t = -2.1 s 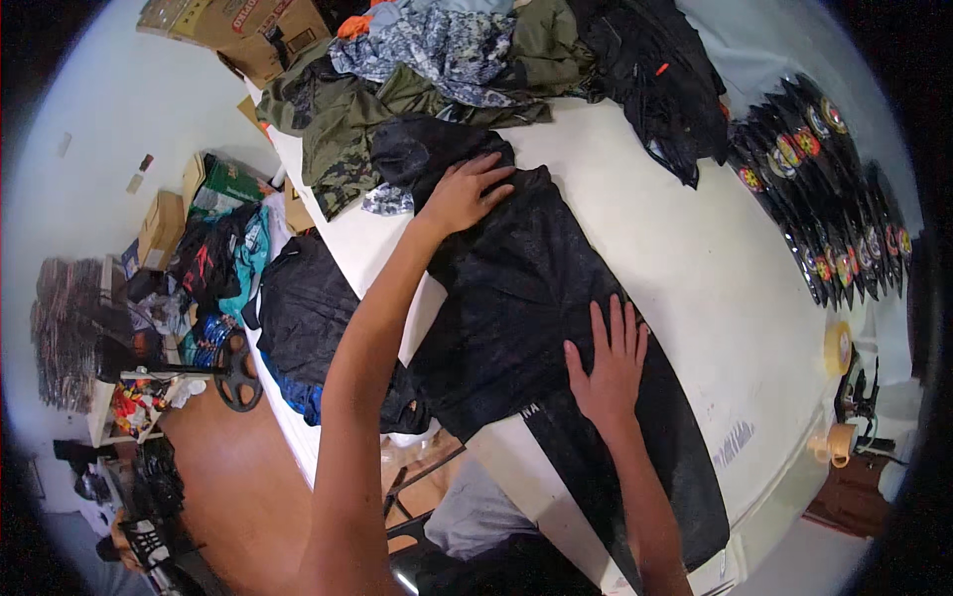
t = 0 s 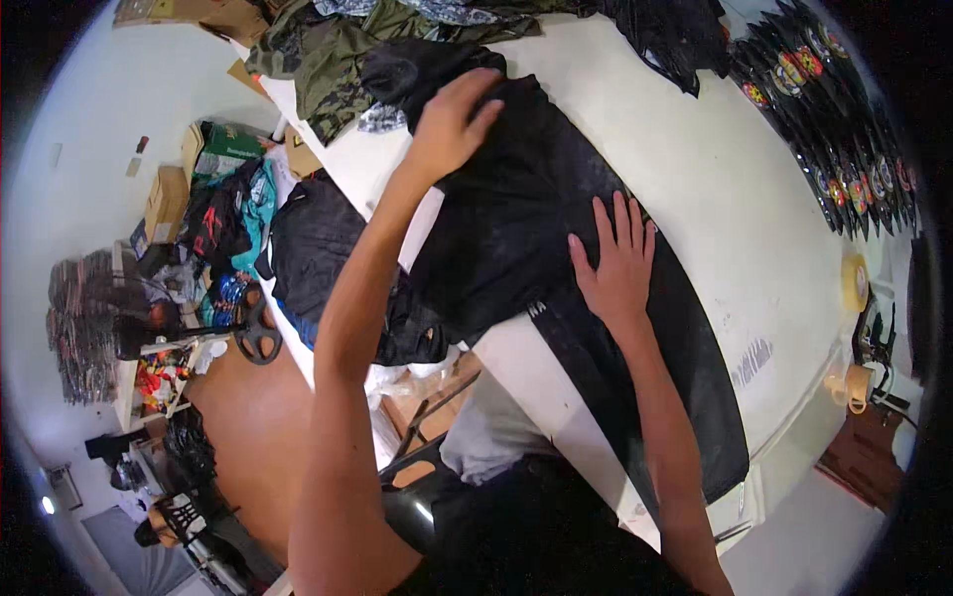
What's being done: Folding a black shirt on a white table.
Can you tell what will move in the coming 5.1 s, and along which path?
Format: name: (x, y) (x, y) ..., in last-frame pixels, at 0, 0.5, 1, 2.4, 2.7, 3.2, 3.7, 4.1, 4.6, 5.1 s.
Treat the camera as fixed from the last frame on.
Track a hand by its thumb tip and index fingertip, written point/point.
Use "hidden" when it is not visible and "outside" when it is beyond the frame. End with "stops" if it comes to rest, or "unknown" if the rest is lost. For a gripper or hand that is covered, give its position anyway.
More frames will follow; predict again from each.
black hooded shirt: (551, 246) (577, 252) (616, 294) (589, 262) (586, 270) (593, 243) (592, 268) (613, 311) (652, 364) (631, 352)
left hand: (493, 113)/(489, 80) (456, 261)/(434, 261) (528, 239)/(520, 230) (483, 142)/(498, 129) (486, 139)/(499, 130) (486, 129)/(498, 117) (469, 131)/(477, 123) (454, 121)/(464, 113) (587, 357)/(612, 333) (569, 333)/(594, 313)
right hand: (574, 238)/(598, 201) (587, 223)/(598, 195) (501, 308)/(539, 282) (591, 325)/(566, 303) (660, 321)/(641, 308) (537, 374)/(519, 347) (729, 436)/(730, 441) (740, 438)/(751, 433) (759, 476)/(769, 467) (721, 468)/(728, 459)

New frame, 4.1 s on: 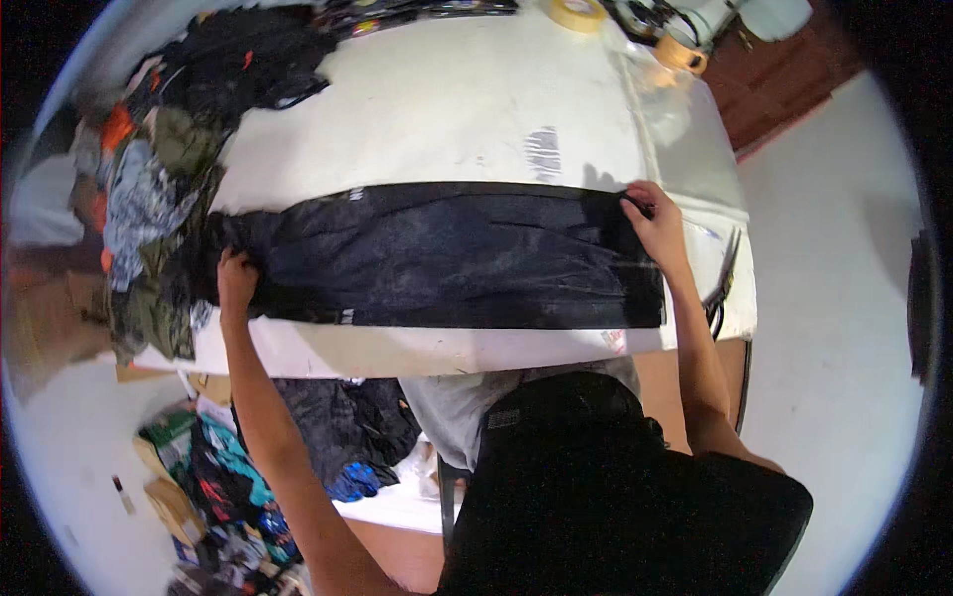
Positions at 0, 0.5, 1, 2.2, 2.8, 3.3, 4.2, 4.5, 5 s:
black hooded shirt: (424, 256) (456, 252) (446, 263) (419, 260) (369, 268) (367, 266) (361, 261) (365, 257) (354, 254)
left hand: (245, 269)/(247, 258) (429, 300)/(416, 269) (400, 301)/(395, 274) (296, 223)/(280, 228) (261, 255)/(256, 246) (271, 230)/(261, 232) (236, 217)/(235, 203) (298, 206)/(272, 195) (233, 274)/(224, 276)
right hand: (625, 202)/(630, 188) (671, 198)/(670, 183) (646, 235)/(646, 224) (645, 232)/(650, 217) (294, 232)/(296, 216) (325, 217)/(330, 204) (345, 238)/(339, 213) (350, 233)/(344, 208) (353, 222)/(348, 196)

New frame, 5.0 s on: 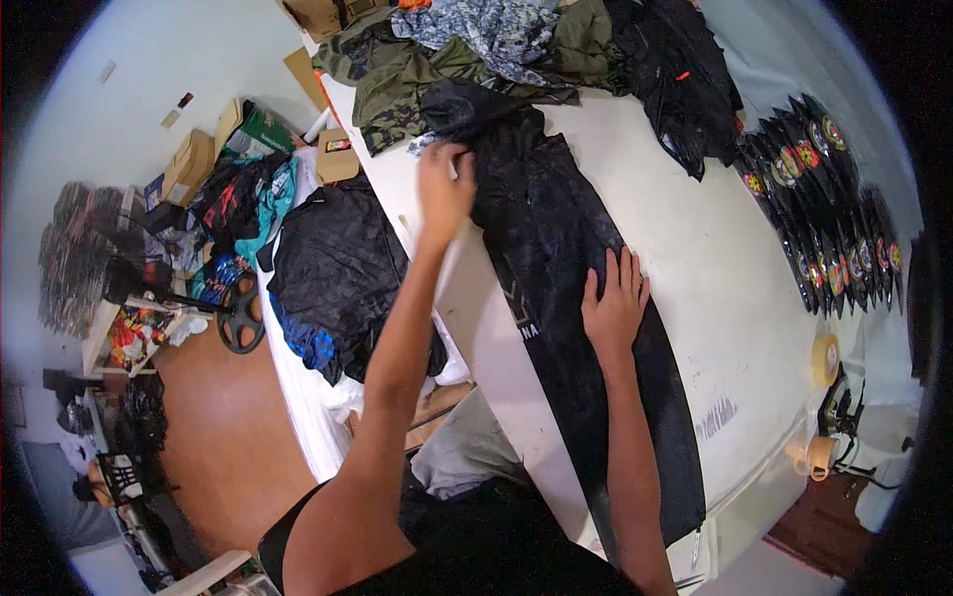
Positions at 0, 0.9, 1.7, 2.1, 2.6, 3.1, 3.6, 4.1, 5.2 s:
black hooded shirt: (569, 291) (572, 303) (576, 291) (591, 308) (579, 308) (551, 284) (558, 264) (602, 355) (618, 384)
left hand: (487, 163)/(478, 152) (472, 174)/(470, 163) (472, 141)/(443, 129) (490, 139)/(485, 142) (484, 118)/(486, 114) (499, 163)/(499, 149) (466, 195)/(471, 190) (486, 314)/(480, 295) (518, 328)/(519, 332)
right hand: (598, 275)/(616, 255) (594, 273)/(612, 253) (579, 261)/(600, 240) (504, 261)/(544, 211) (589, 204)/(593, 190) (472, 110)/(497, 88) (604, 117)/(613, 99) (656, 462)/(681, 444) (712, 361)/(711, 349)

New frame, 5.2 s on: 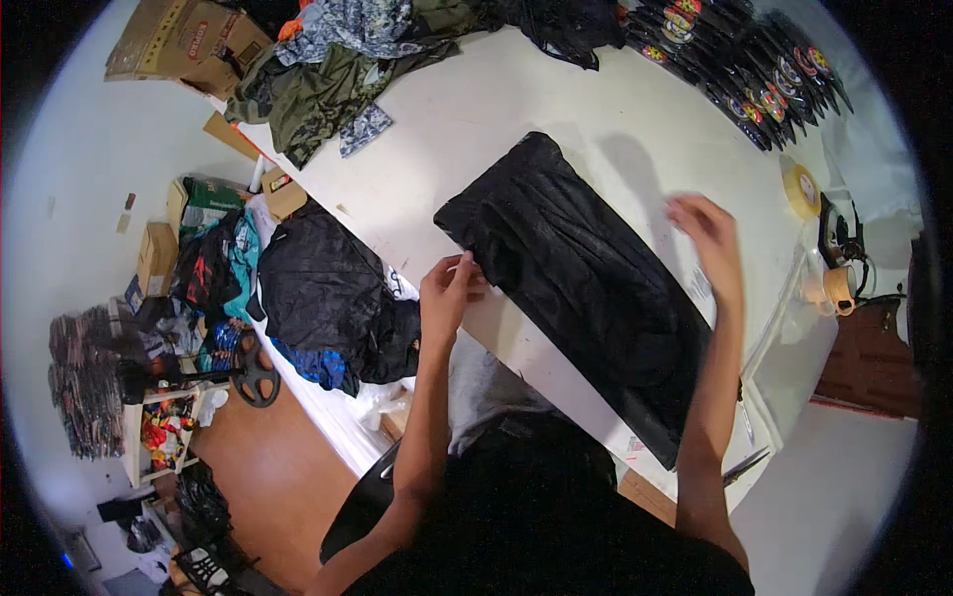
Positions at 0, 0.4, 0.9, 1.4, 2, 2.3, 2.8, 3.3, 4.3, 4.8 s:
black hooded shirt: (588, 276) (587, 275) (592, 298) (583, 291) (595, 284) (600, 283) (588, 280) (596, 283) (667, 330) (632, 290)
left hand: (470, 257)/(476, 263) (486, 248)/(502, 250) (464, 257)/(455, 229) (457, 240)/(467, 229) (444, 227)/(445, 217) (445, 222)/(446, 216) (473, 256)/(468, 247) (512, 274)/(509, 259) (655, 248)/(675, 173) (661, 149)/(670, 136)
right hand: (665, 214)/(662, 206) (567, 161)/(567, 165) (537, 248)/(547, 224) (554, 278)/(548, 275) (528, 276)/(524, 265) (527, 278)/(525, 269) (597, 219)/(597, 197) (620, 274)/(631, 254) (734, 235)/(740, 202) (695, 337)/(708, 322)

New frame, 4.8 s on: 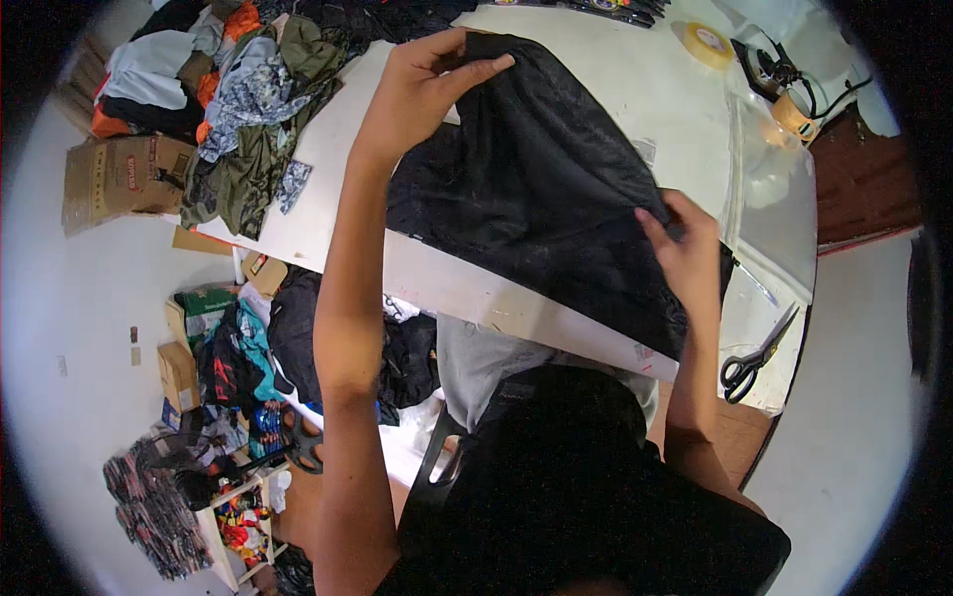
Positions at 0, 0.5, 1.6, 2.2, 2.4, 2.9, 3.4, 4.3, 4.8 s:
black hooded shirt: (543, 201) (547, 206) (557, 226) (571, 198) (575, 204) (568, 228) (566, 236) (546, 234) (555, 237)
left hand: (489, 69)/(494, 55) (559, 110)/(552, 92) (436, 196)/(445, 180) (434, 176)/(431, 165) (433, 175)/(430, 165) (442, 177)/(440, 171) (466, 178)/(463, 170) (496, 177)/(498, 151) (516, 207)/(520, 174)
right hand: (641, 219)/(649, 199) (635, 233)/(660, 185) (625, 282)/(623, 260) (650, 76)/(635, 58) (655, 105)/(644, 88) (674, 228)/(672, 213) (640, 228)/(657, 211) (563, 241)/(583, 202) (568, 238)/(589, 200)

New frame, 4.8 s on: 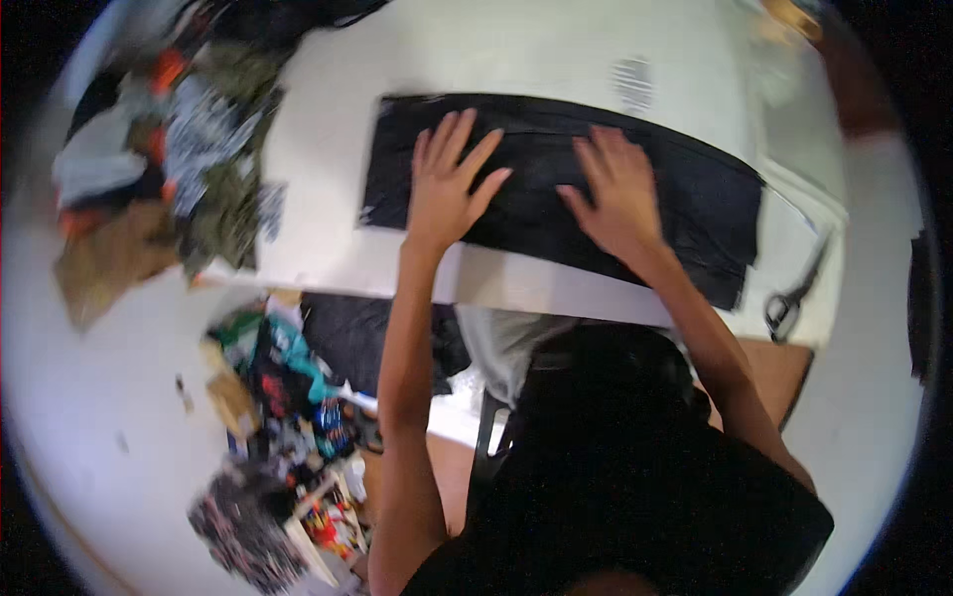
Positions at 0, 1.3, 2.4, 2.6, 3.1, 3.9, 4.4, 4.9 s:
black hooded shirt: (554, 191) (602, 191) (564, 189) (558, 192) (558, 195) (575, 187) (665, 169) (585, 171)
left hand: (501, 169)/(495, 131) (650, 212)/(639, 160) (542, 187)/(515, 146) (540, 191)/(514, 149) (533, 189)/(498, 151) (582, 174)/(558, 131) (681, 204)/(657, 139) (576, 201)/(546, 180)
right hand: (569, 187)/(583, 139) (772, 190)/(778, 187) (643, 174)/(650, 146) (606, 172)/(619, 124) (627, 159)/(653, 118) (670, 153)/(671, 154) (712, 136)/(727, 135) (560, 142)/(566, 137)

